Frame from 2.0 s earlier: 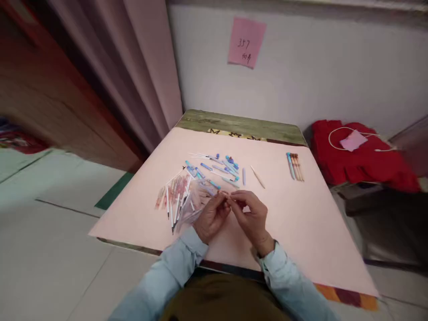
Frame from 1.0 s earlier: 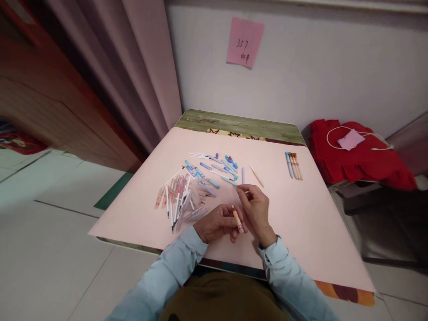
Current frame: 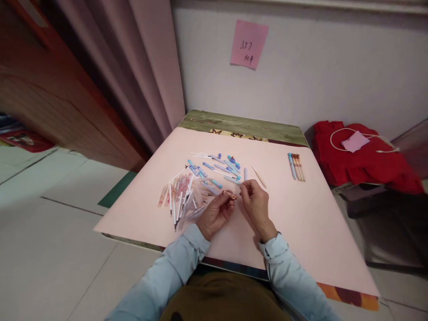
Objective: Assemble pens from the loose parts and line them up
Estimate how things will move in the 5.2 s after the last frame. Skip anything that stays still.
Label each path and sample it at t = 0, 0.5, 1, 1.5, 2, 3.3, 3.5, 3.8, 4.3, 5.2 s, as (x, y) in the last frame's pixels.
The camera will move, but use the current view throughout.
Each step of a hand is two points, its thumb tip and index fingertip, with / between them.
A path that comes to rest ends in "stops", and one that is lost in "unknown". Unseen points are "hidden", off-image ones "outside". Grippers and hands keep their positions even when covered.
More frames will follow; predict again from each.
orange patterned pen barrel: (230, 194) (229, 193) (228, 193) (229, 194) (228, 193) (227, 194) (227, 194) (228, 195) (231, 199) (232, 208)
left hand: (229, 194)/(230, 193) (226, 192)/(227, 191) (227, 192)/(228, 191) (226, 191)/(228, 191) (226, 193)/(228, 192) (227, 194)/(228, 194) (227, 194)/(228, 194) (227, 194)/(228, 194) (228, 196)/(232, 198) (230, 202)/(235, 205)
right hand: (242, 186)/(241, 188) (239, 199)/(235, 198) (237, 198)/(233, 198) (235, 198)/(233, 195) (237, 199)/(234, 198) (235, 200)/(233, 198) (234, 200)/(233, 197) (234, 200)/(232, 196) (241, 194)/(239, 191) (220, 188)/(219, 189)

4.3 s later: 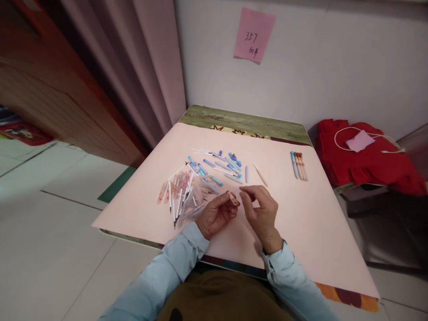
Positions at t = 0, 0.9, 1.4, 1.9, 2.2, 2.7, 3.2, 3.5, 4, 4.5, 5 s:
orange patterned pen barrel: (232, 198) (233, 207) (230, 189) (229, 189) (228, 188) (232, 190) stops
peach pen grip with white refill: (261, 176) (261, 176) (261, 176) (261, 176) (261, 176) (261, 176) (261, 175) (261, 175) (266, 208) (259, 207) (254, 206)
left hand: (230, 194)/(233, 197) (231, 201)/(236, 204) (225, 190)/(228, 188) (226, 190)/(229, 189) (226, 190)/(229, 189) (227, 189)/(230, 189) (227, 190)/(230, 190) (228, 190)/(230, 191) (229, 190)/(232, 190) stops
right hand: (243, 193)/(240, 189) (221, 186)/(220, 187) (248, 184)/(244, 181) (239, 193)/(233, 188) (238, 193)/(233, 187) (272, 176)/(269, 173) (266, 179)/(268, 177) (266, 179)/(267, 179) (271, 214)/(268, 207) (265, 213)/(261, 206) (260, 210)/(257, 206)

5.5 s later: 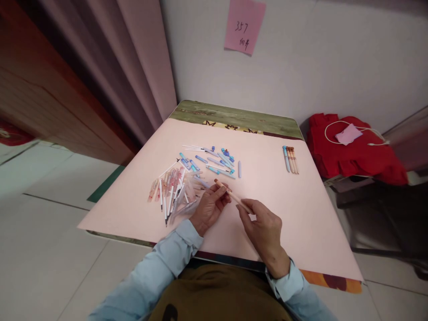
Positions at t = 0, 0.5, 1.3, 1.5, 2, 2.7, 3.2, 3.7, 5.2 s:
left hand: (226, 188)/(225, 187) (227, 189)/(228, 190) (230, 192)/(228, 187) (228, 191)/(225, 186) (230, 193)/(228, 187) (230, 193)/(228, 188) (233, 193)/(234, 193) (231, 194)/(235, 196) (235, 193)/(237, 193)
right hand: (242, 206)/(242, 203) (240, 203)/(242, 201) (239, 200)/(240, 199) (235, 205)/(240, 201) (242, 203)/(237, 212) (239, 204)/(235, 212) (237, 206)/(241, 208) (238, 205)/(233, 214) (236, 204)/(232, 205)

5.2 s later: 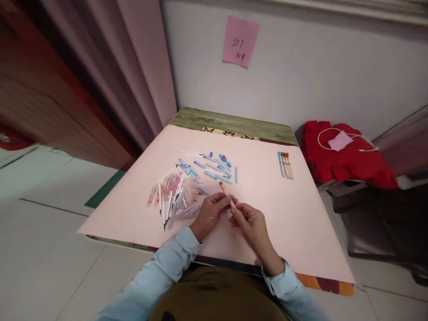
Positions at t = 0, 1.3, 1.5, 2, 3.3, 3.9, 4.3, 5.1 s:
orange patterned pen barrel: (224, 189) (248, 171) (251, 172) (237, 169) (222, 174) (224, 174) (226, 177) (230, 182)
peach pen grip with white refill: (232, 204) (251, 186) (254, 185) (242, 184) (229, 189) (230, 188) (231, 191) (235, 197)
small brown pen cap: hidden hidden hidden (229, 153) (218, 162) (220, 163) (223, 165) (227, 171)
left hand: (231, 198)/(233, 197) (224, 155)/(226, 157) (223, 157)/(226, 157) (228, 157)/(231, 155) (215, 162)/(215, 158) (220, 163)/(219, 160) (225, 163)/(222, 161) (228, 160)/(226, 165)
right hand: (232, 208)/(229, 209) (252, 186)/(246, 195) (255, 186)/(247, 194) (245, 187)/(238, 194) (229, 192)/(227, 201) (232, 192)/(228, 201) (229, 197)/(232, 199) (232, 198)/(233, 204)

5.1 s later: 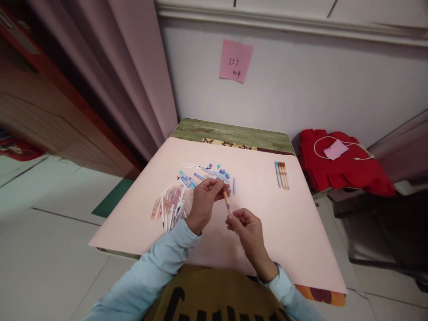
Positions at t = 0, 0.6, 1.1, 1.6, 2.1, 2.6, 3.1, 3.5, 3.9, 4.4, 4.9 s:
orange patterned pen barrel: (227, 201) (230, 200) (270, 178) (291, 172) (287, 171) stops
peach pen grip with white refill: (231, 215) (234, 213) (271, 191) (293, 180) (289, 181) stops
small brown pen cap: (224, 190) (228, 191) (270, 169) (291, 165) (287, 164) stops
left hand: (225, 181)/(223, 184) (229, 181)/(227, 183) (234, 209)/(234, 216) (234, 215)/(234, 222) (233, 215)/(233, 221) (233, 215)/(233, 220) stops
right hand: (229, 215)/(231, 219) (232, 213)/(232, 214) (271, 197)/(271, 197) (293, 182)/(295, 184) (290, 177)/(292, 179) (291, 178)/(292, 179) (291, 177)/(291, 179) (286, 183)/(292, 181) (285, 187)/(291, 182) (266, 180)/(260, 182) (243, 188)/(241, 192)

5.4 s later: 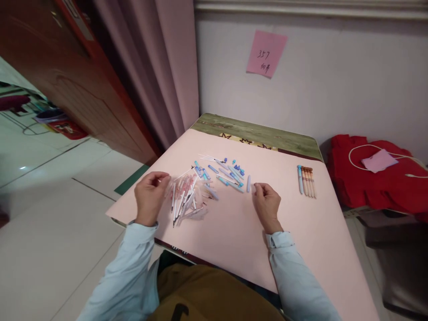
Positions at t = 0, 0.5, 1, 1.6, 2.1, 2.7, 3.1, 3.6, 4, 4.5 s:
lavender pen grip: (249, 184) (249, 184) (249, 184) (249, 184) (248, 182) (248, 182) (249, 181) (239, 186) stops
left hand: (170, 177)/(168, 175) (202, 186)/(203, 186) (235, 187)/(240, 188) (237, 187)/(238, 188) (237, 183)/(238, 184) (247, 213)/(244, 218) (247, 213)/(245, 218) (247, 213)/(246, 218) (247, 224)/(244, 225) (246, 231)/(247, 224)
right hand: (258, 185)/(254, 188) (259, 184)/(256, 188) (262, 182)/(257, 186) (262, 183)/(258, 187) (254, 186)/(253, 186) (255, 189)/(255, 193) (256, 188)/(256, 191) (248, 191)/(248, 191) (245, 192)/(247, 192) (243, 192)/(247, 191)

